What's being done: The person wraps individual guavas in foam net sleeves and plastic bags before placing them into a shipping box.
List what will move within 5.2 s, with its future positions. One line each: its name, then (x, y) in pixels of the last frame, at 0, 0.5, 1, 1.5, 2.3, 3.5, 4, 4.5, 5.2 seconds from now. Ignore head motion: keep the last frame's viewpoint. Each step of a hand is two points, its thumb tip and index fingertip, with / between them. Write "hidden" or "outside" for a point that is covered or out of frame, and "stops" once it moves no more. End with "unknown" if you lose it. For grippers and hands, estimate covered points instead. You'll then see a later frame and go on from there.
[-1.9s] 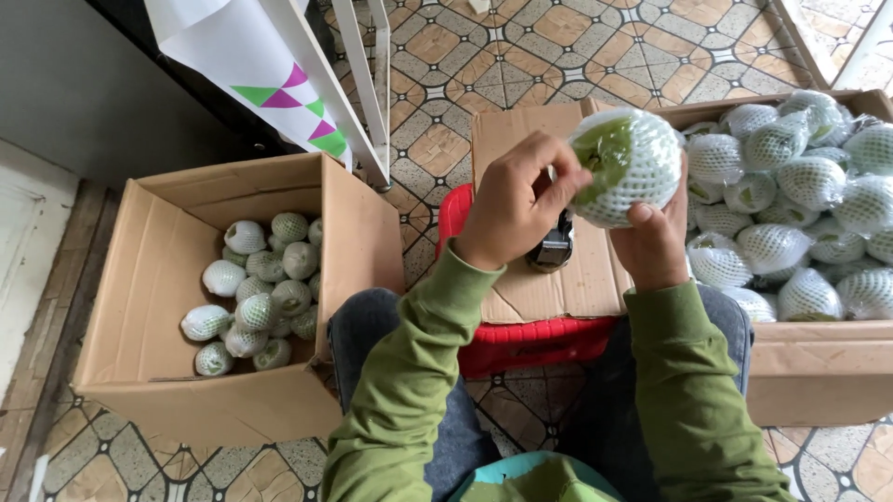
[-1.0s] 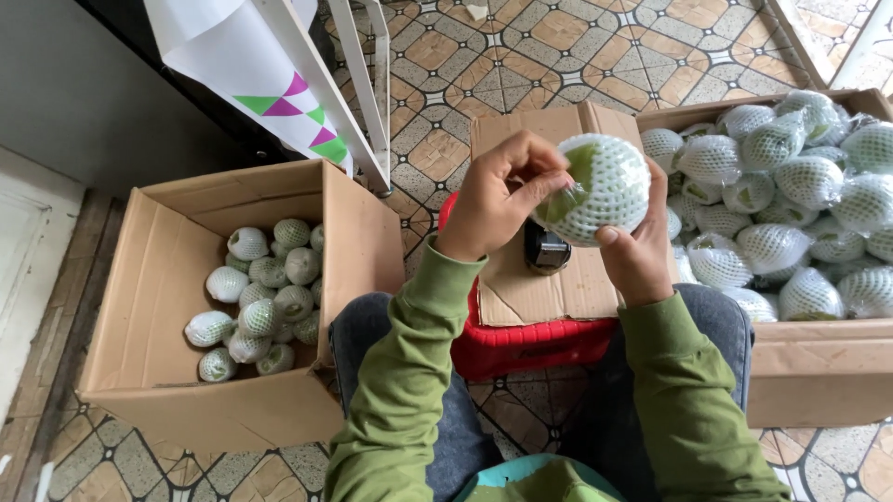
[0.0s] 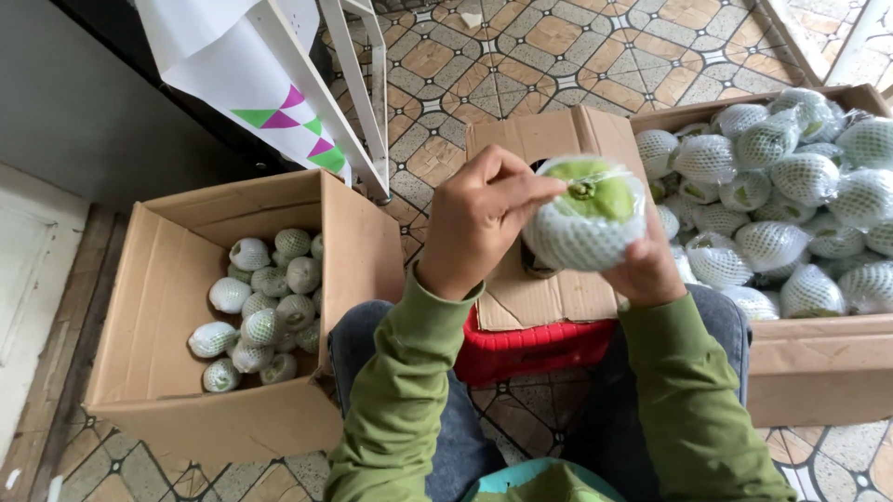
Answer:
green guava in white foam net: (585, 213) (616, 198) (606, 209) (605, 205) (602, 212) (607, 237) (620, 205) (601, 197) (623, 185)
left hand: (548, 187)/(561, 184) (556, 164)/(560, 161) (567, 182)/(580, 182) (571, 180)/(574, 174) (573, 194)/(565, 197) (597, 216)/(602, 198) (608, 215)/(615, 211) (577, 173)/(584, 167) (600, 183)/(604, 158)
right hand: (636, 239)/(600, 157) (683, 255)/(671, 152) (636, 240)/(645, 151) (619, 248)/(653, 159) (613, 255)/(645, 163) (640, 279)/(615, 172) (623, 242)/(672, 160) (580, 246)/(633, 147) (576, 222)/(677, 151)

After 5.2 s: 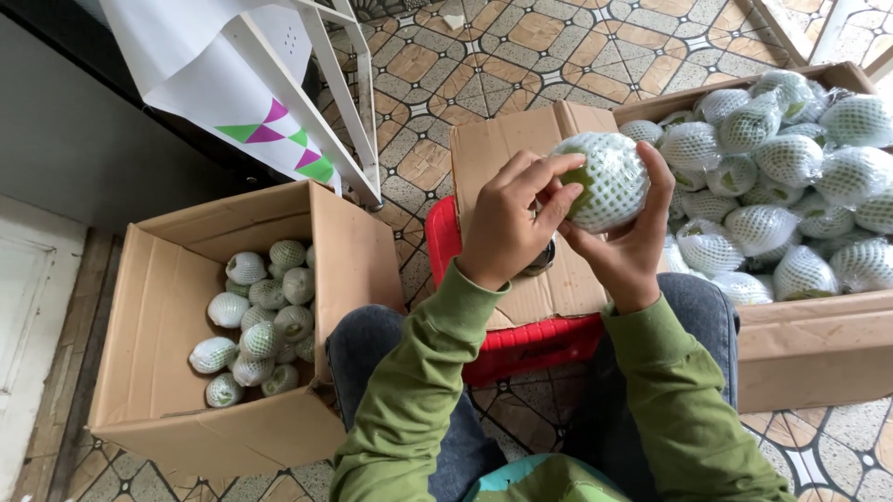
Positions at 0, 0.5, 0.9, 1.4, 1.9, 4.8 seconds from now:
green guava in white foam net: (600, 183) (591, 189) (602, 183) (584, 190) (659, 155) (680, 175)
left hand: (576, 183)/(578, 158) (565, 178)/(566, 171) (571, 180)/(578, 141) (557, 182)/(566, 153) (580, 246)/(492, 182) unknown
right hand: (559, 222)/(651, 146) (544, 230)/(634, 152) (554, 225)/(650, 147) (575, 228)/(627, 143) (736, 177)/(676, 126) (745, 189)/(692, 136)

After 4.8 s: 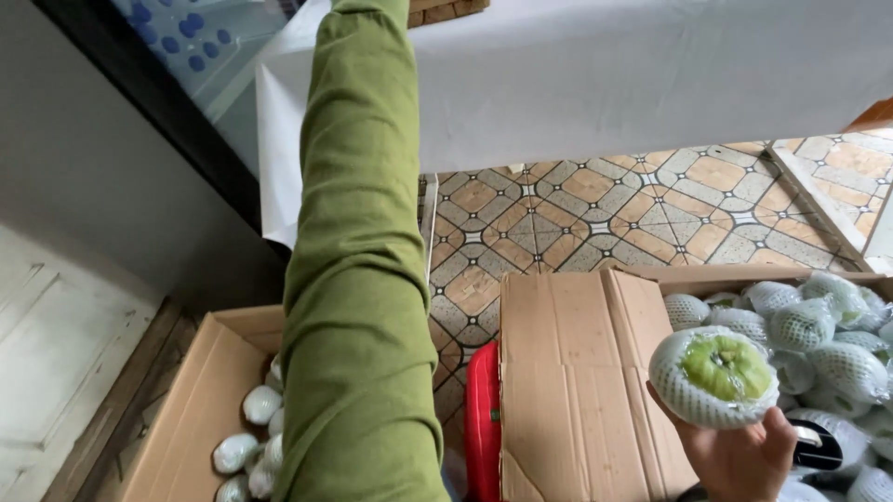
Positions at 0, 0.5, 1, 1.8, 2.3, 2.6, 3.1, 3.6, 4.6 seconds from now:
green guava in white foam net: (713, 376) (697, 369) (780, 394) outside (737, 460) (665, 472) (641, 475) (525, 451) (506, 447)
wooden cling film dispenser box: hidden hidden hidden (568, 370) (548, 349) (538, 349) (546, 358) stops
cling film roll with red logos: hidden hidden hidden (596, 360) (570, 343) (560, 341) (564, 346) stops
right hand: (777, 410)/(724, 340) (751, 396)/(704, 335) (841, 457)/(789, 363) outside (765, 501)/(728, 420) outside/(672, 418) outside/(645, 425) (518, 470)/(546, 421) (621, 300)/(622, 306)

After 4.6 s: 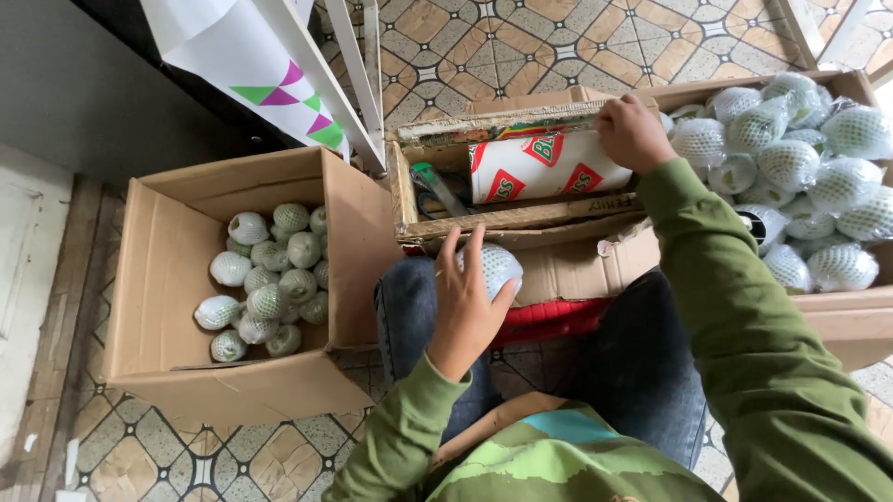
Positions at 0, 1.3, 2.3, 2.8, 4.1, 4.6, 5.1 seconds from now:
green guava in white foam net: (490, 272) (487, 274) (487, 274) (487, 274) (487, 274) (480, 275) (556, 267)
cling film roll with red logos: (550, 167) (546, 171) (570, 170) (574, 170) (559, 174) stops
left hand: (513, 279)/(482, 230) (514, 119)/(506, 114) (518, 171)/(513, 147) (511, 142)/(503, 157) (608, 98)/(611, 97) (619, 118)/(609, 122) (626, 119)/(580, 125)
right hand: (601, 120)/(601, 127) (616, 136)/(610, 135) (638, 102)/(638, 108) (638, 106)/(637, 112) (610, 178)/(608, 183) (478, 270)/(500, 260) (594, 259)/(548, 222)

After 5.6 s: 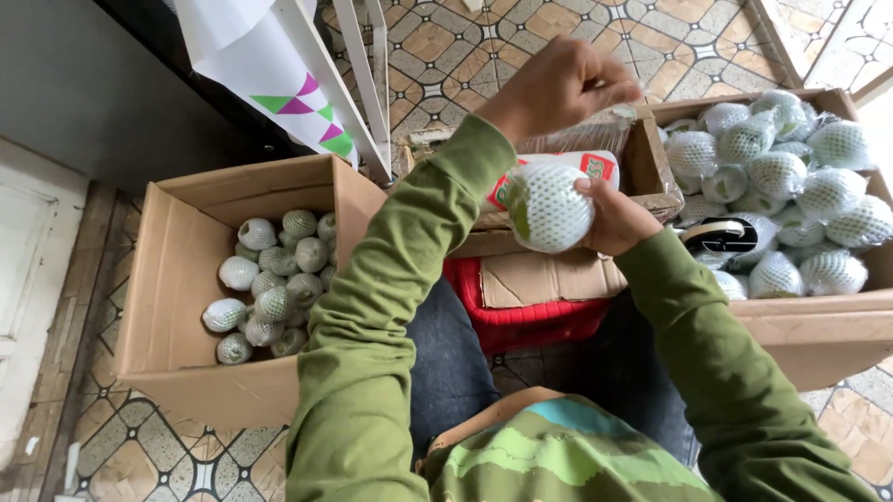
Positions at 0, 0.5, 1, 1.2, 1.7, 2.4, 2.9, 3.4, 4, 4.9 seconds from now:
green guava in white foam net: (548, 206) (561, 197) (556, 194) (556, 193) (569, 189) (568, 188) (566, 188) (562, 192) (566, 193) (564, 200)
cling film roll with red logos: (565, 167) (565, 166) (568, 166) (606, 164) (548, 176) stops
left hand: (644, 97)/(606, 110) (685, 42)/(636, 43) (704, 35)/(681, 38) (697, 100)/(677, 99) (596, 295)/(596, 302) (534, 350)/(525, 356) (532, 260)/(534, 254) (545, 257)/(541, 246) (541, 232)/(538, 231) (522, 201)/(532, 215)
right hand: (579, 184)/(543, 179) (585, 175)/(560, 173) (583, 160)/(547, 194) (587, 154)/(544, 192) (678, 159)/(571, 180) (601, 167)/(561, 186) (604, 163)/(558, 187) (593, 162)/(551, 193) stops

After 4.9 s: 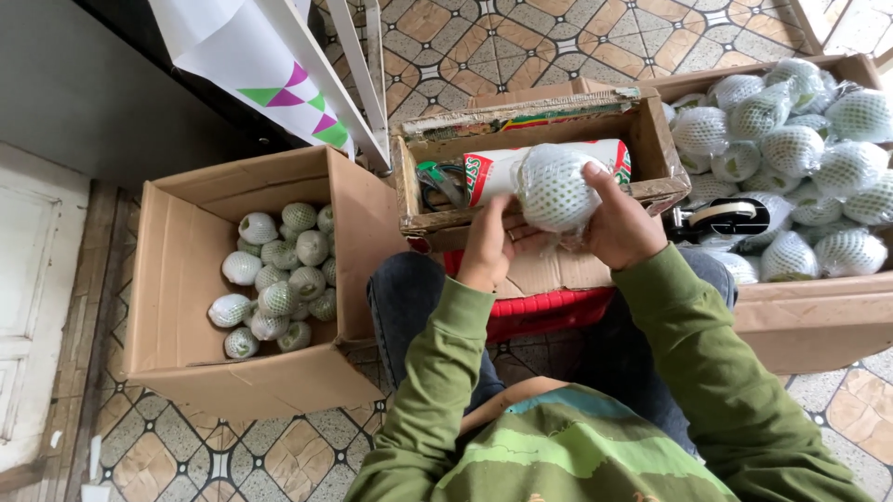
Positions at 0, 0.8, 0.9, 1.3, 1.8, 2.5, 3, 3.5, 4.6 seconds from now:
green guava in white foam net: (558, 187) (553, 203) (553, 205) (553, 203) (562, 204) (554, 216) (556, 242) (560, 253) (562, 271)
left hand: (515, 189)/(526, 203) (552, 167)/(524, 174) (557, 175)/(524, 178) (561, 177)/(526, 179) (588, 200)/(533, 169) (497, 205)/(502, 199) (510, 216)/(551, 232) (564, 277)/(549, 222) (557, 288)/(556, 266)
right hand: (587, 155)/(545, 185) (571, 252)/(575, 248) (582, 236)/(589, 240) (600, 250)/(585, 231) (640, 175)/(558, 195) (556, 246)/(575, 171) (557, 295)/(585, 200) (608, 297)/(615, 225) (661, 268)/(634, 251)

